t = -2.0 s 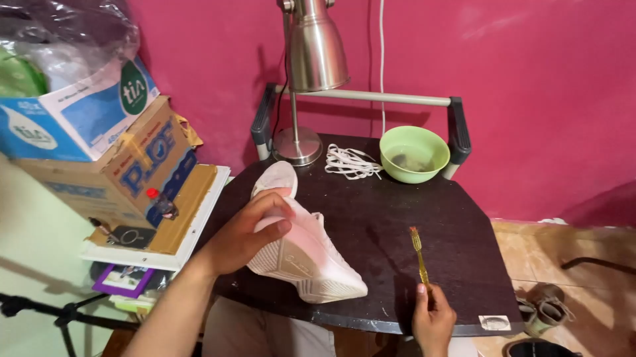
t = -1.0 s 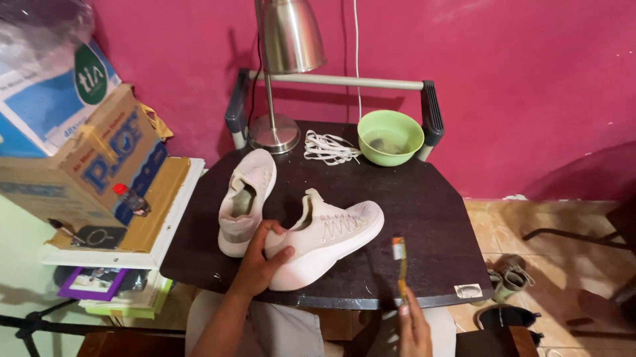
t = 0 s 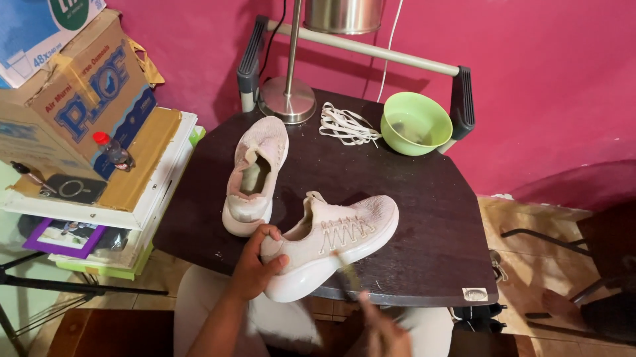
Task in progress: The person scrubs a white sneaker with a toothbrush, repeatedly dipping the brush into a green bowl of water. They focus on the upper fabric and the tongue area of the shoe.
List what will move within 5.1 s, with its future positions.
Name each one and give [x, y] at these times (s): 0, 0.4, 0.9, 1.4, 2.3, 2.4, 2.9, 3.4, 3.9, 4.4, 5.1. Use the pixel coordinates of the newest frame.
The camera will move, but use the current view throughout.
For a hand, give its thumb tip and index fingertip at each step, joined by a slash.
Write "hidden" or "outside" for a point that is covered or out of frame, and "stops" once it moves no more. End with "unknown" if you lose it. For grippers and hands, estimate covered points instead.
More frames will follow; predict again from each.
pale pinkish-white knit sneaker: [331, 243] [326, 243] [319, 252] [316, 256] [343, 225] [342, 225] [340, 226] [342, 229] [341, 229] [343, 228] [365, 222]
yellow toothbrush: [355, 284] [341, 300] [351, 300] [380, 282] [336, 294] [366, 279] [308, 325] [320, 321] [360, 309] [389, 300] [446, 294]
left hand: [285, 257]/[277, 243] [280, 258]/[273, 241] [273, 268]/[270, 241] [270, 278]/[263, 242] [307, 244]/[299, 225] [308, 245]/[300, 226] [303, 249]/[302, 227] [300, 253]/[307, 229] [339, 259]/[338, 226] [364, 256]/[348, 228] [395, 228]/[383, 219]
right hand: [367, 312]/[374, 305] [362, 313]/[372, 343] [376, 326]/[371, 306] [392, 313]/[389, 286] [353, 330]/[350, 308] [374, 319]/[376, 290] [324, 320]/[324, 321] [330, 333]/[353, 349] [382, 323]/[381, 336] [390, 337]/[392, 313] [434, 328]/[445, 311]

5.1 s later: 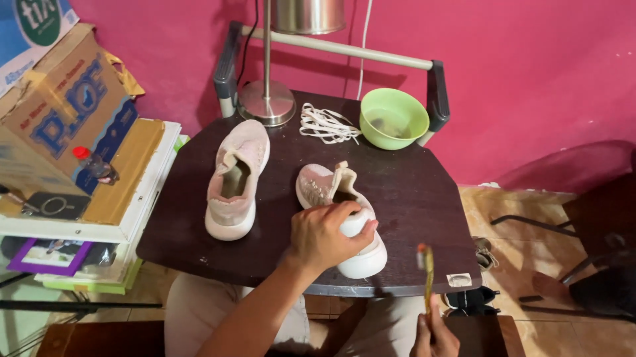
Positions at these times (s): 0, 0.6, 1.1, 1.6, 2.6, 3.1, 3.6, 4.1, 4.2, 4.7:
pale pinkish-white knit sneaker: [341, 216] [364, 213] [373, 221] [368, 209] [382, 220] [381, 212] [383, 206] [383, 210] [384, 211] [384, 223]
yellow toothbrush: [428, 281] [400, 295] [405, 295] [454, 267] [439, 256] [392, 253] [412, 253] [427, 249] [397, 248] [406, 246]
left hand: [370, 219]/[357, 212] [396, 207]/[390, 202] [416, 209]/[415, 199] [445, 199]/[432, 169] [400, 220]/[383, 193] [396, 207]/[377, 187] [395, 202]/[377, 184] [397, 205]/[379, 186] [397, 207]/[379, 187] [399, 219]/[381, 194]
right hand: [419, 315]/[428, 298] [406, 320]/[412, 305] [418, 322]/[420, 309] [442, 301]/[456, 285] [429, 301]/[437, 271] [410, 292]/[410, 264] [417, 291]/[418, 263] [426, 289]/[425, 260] [419, 291]/[416, 260] [418, 282]/[424, 257]

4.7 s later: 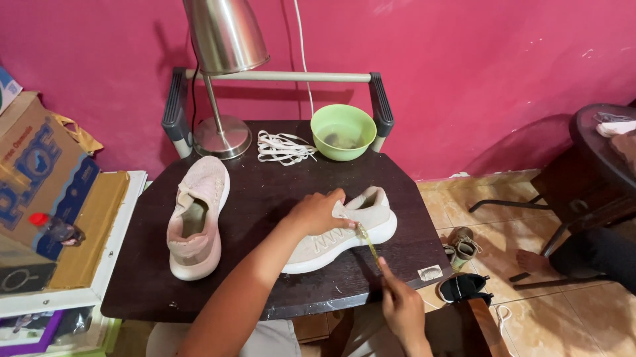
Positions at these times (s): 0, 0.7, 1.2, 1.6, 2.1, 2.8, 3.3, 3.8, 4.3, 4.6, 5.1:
pale pinkish-white knit sneaker: [340, 232] [334, 241] [344, 242] [335, 229] [306, 217] [198, 214] stops
pale pinkish-white knit sneaker: [198, 217] [198, 217] [198, 217] [198, 217] [193, 214] [83, 281] [239, 246] [274, 252] stops
yellow toothbrush: [373, 250] [421, 238] [440, 252] [388, 234] [340, 218] [189, 215] [340, 136] [356, 128] [359, 123] [367, 124] [364, 122]
left hand: [356, 226]/[338, 205] [358, 244]/[342, 214] [318, 286]/[316, 230] [272, 234]/[282, 193] [192, 259]/[166, 240] [90, 347]/[34, 349] [231, 325]/[192, 305] [261, 292]/[264, 293] [293, 313]/[265, 293] stops
right hand: [390, 283]/[390, 258] [415, 272]/[426, 249] [424, 277]/[441, 262] [382, 266]/[398, 225] [333, 259]/[343, 221] [192, 252]/[197, 230] [351, 152]/[349, 145] [369, 135]/[368, 133] [371, 137]/[367, 128] [380, 139]/[373, 125] [374, 145]/[372, 126]

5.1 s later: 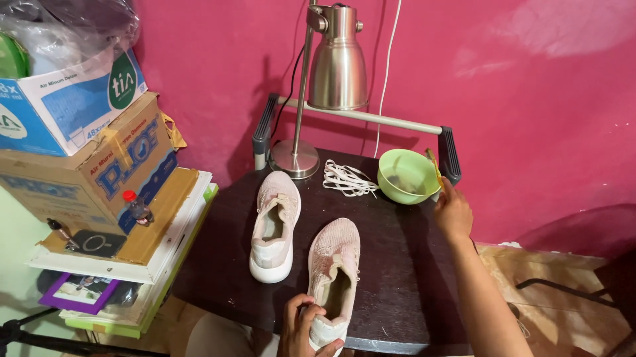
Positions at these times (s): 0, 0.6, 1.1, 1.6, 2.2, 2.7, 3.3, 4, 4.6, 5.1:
left hand: [343, 340]/[323, 313] [344, 341]/[322, 314] [343, 341]/[322, 313] [343, 340]/[322, 313] [343, 341]/[321, 313] [344, 342]/[323, 313] [343, 342]/[322, 314] [343, 342]/[322, 314] [343, 343]/[322, 314] [357, 339]/[334, 313]
right hand: [444, 196]/[444, 178] [439, 207]/[433, 184] [441, 203]/[438, 183] [441, 209]/[437, 182] [443, 199]/[441, 175] [440, 197]/[437, 177] [437, 205]/[432, 185] [438, 206]/[436, 183] stops

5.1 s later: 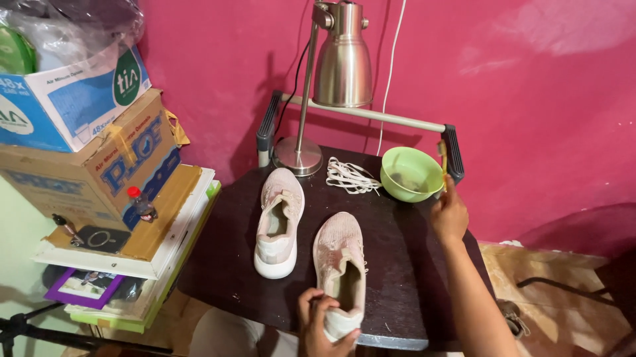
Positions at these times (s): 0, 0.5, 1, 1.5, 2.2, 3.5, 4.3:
pale pinkish-white knit sneaker: [339, 273] [385, 273] [388, 274] [389, 289] [376, 291] stops
yellow toothbrush: [444, 169] [493, 244] [479, 300] [441, 316] [404, 318] [411, 271] [419, 285]
left hand: [360, 332]/[338, 307] [399, 333]/[416, 326] [387, 282]/[383, 241] [403, 275]/[414, 248] [391, 262]/[388, 256] [377, 252]/[393, 246] [377, 252]/[391, 246]
right hand: [442, 205]/[442, 178] [483, 274]/[493, 256] [473, 333]/[477, 310] [449, 351]/[448, 331] [428, 340]/[421, 320] [430, 294]/[420, 279] [438, 308]/[428, 290]

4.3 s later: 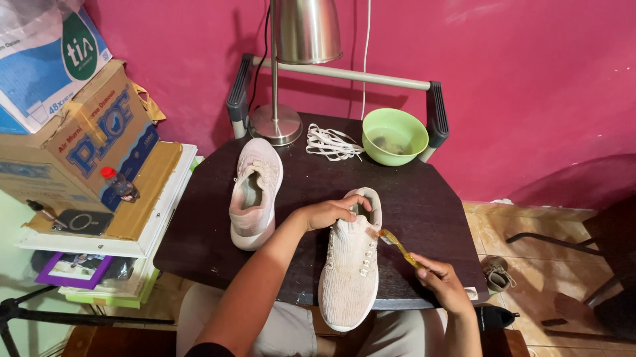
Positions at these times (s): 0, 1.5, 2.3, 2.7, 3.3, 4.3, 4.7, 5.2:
yellow toothbrush: [400, 249] [387, 249] [387, 315] [397, 298] [382, 297] [367, 276] [365, 301] [356, 297]
left hand: [354, 219]/[369, 212] [350, 220]/[368, 216] [350, 220]/[368, 214] [352, 219]/[370, 214] [364, 222]/[375, 221] [360, 225]/[373, 226] [343, 267]/[374, 233] [351, 272]/[380, 234]
right hand: [419, 271]/[409, 254] [412, 270]/[397, 267] [419, 307]/[416, 314] [425, 314]/[413, 301] [412, 314]/[395, 303] [385, 278]/[358, 275] [392, 293]/[391, 300] [395, 287]/[394, 295]

